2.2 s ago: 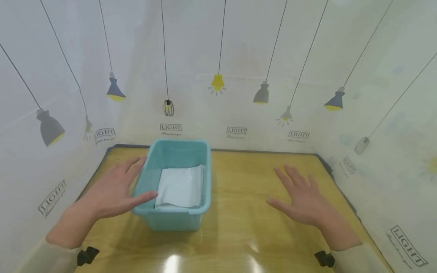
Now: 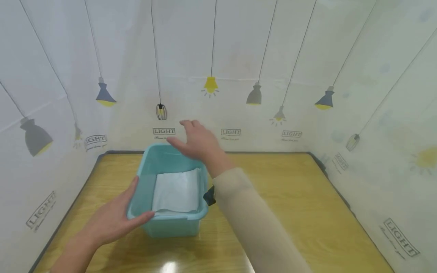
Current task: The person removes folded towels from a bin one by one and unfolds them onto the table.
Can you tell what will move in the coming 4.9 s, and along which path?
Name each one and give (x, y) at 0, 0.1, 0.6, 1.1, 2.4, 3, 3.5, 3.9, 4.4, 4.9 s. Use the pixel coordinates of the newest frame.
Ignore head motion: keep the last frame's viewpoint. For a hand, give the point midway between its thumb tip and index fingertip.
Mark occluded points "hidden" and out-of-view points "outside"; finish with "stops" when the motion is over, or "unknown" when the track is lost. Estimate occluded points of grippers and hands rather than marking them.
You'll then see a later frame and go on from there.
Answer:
right hand: (178, 131) (175, 132) (165, 140) (164, 147) (168, 170) (170, 173) (172, 179) (171, 182) (170, 181) (163, 177)

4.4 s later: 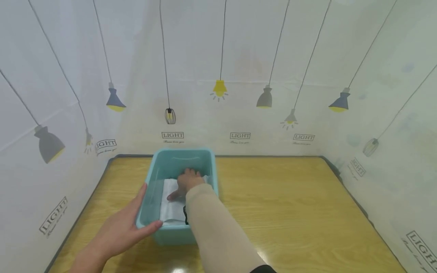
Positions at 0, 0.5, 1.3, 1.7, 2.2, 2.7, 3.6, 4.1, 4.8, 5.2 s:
white towel: (176, 202) (177, 201) (178, 197) (179, 189) (179, 185) (179, 178) (217, 171) (254, 177) (287, 197) (296, 208)
right hand: (179, 185) (171, 181) (168, 170) (164, 160) (158, 158) (157, 150) (182, 135) (216, 141) (251, 164) (259, 174)

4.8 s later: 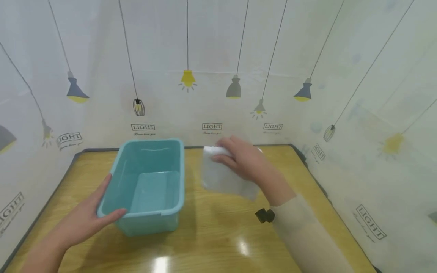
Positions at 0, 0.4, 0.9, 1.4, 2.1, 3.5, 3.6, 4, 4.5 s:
white towel: (230, 174) (239, 184) (245, 190) (245, 192) (249, 193) (238, 190) stops
left hand: (123, 188) (123, 187) (123, 186) (132, 181) (216, 208) (217, 206) stops
right hand: (215, 152) (224, 161) (229, 169) (229, 172) (232, 173) (224, 168) stops

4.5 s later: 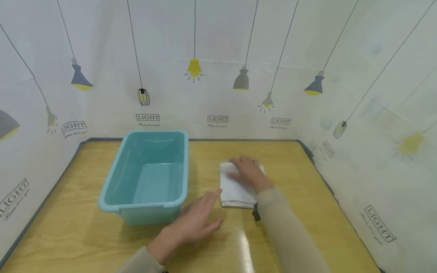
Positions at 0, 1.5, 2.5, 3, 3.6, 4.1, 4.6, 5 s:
right hand: (228, 165) (260, 188) (265, 197) (264, 195) (263, 182) (259, 168) (255, 162) (256, 159)

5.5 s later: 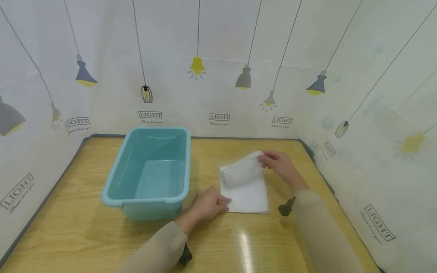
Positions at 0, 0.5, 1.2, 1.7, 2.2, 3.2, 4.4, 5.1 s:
left hand: (230, 201) (228, 209) (227, 213) (227, 214) (226, 214) (226, 216) (221, 187) (216, 178)
right hand: (257, 155) (253, 154) (249, 151) (247, 149) (248, 146) (246, 157) (245, 160) (235, 172)

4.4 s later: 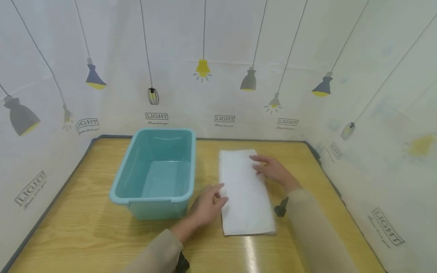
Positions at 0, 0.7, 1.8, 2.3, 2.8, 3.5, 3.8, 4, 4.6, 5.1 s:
white towel: (244, 190) (244, 190) (244, 190) (244, 190) (244, 190) (244, 190) (246, 190) (247, 190) (259, 190) (262, 191)
left hand: (226, 188) (221, 178) stops
right hand: (250, 161) (240, 173) (228, 184) (226, 186) (227, 185) (242, 177) (257, 172) (265, 172) (296, 177) (306, 181)

